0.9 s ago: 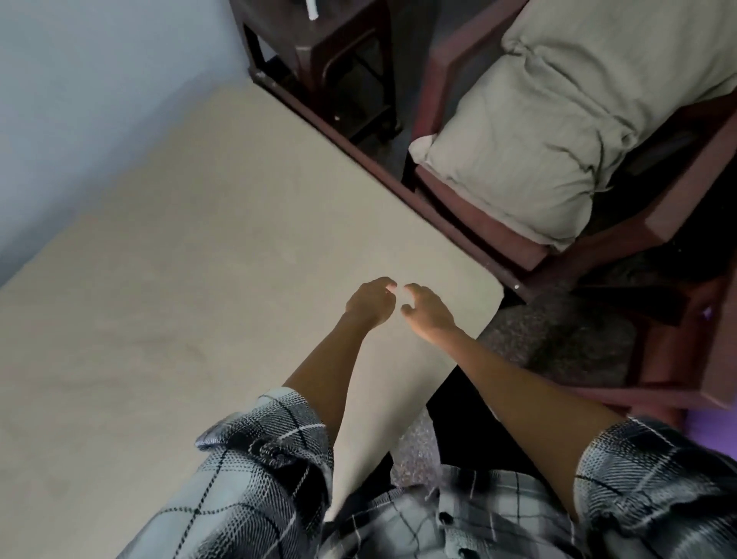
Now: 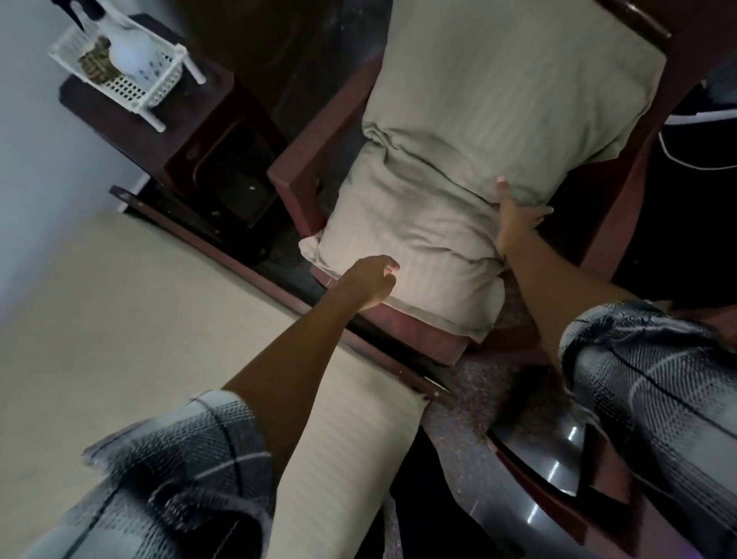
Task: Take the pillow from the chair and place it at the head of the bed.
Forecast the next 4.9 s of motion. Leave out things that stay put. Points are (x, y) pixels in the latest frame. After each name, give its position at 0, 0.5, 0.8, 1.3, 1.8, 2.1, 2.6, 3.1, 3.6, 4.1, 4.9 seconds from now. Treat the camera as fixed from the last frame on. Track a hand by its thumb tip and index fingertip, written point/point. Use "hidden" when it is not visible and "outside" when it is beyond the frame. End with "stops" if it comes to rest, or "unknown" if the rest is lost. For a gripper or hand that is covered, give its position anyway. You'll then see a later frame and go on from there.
beige striped pillow: (466, 156) (444, 169) (377, 236) (300, 411) outside outside outside outside outside outside outside
left hand: (386, 274)/(396, 267) (349, 256)/(349, 237) (242, 226)/(212, 214) (89, 485)/(159, 451) outside outside outside outside outside outside outside
right hand: (499, 179)/(544, 212) (483, 170)/(478, 190) (428, 243)/(406, 251) (315, 372)/(293, 422) outside outside outside outside outside outside outside

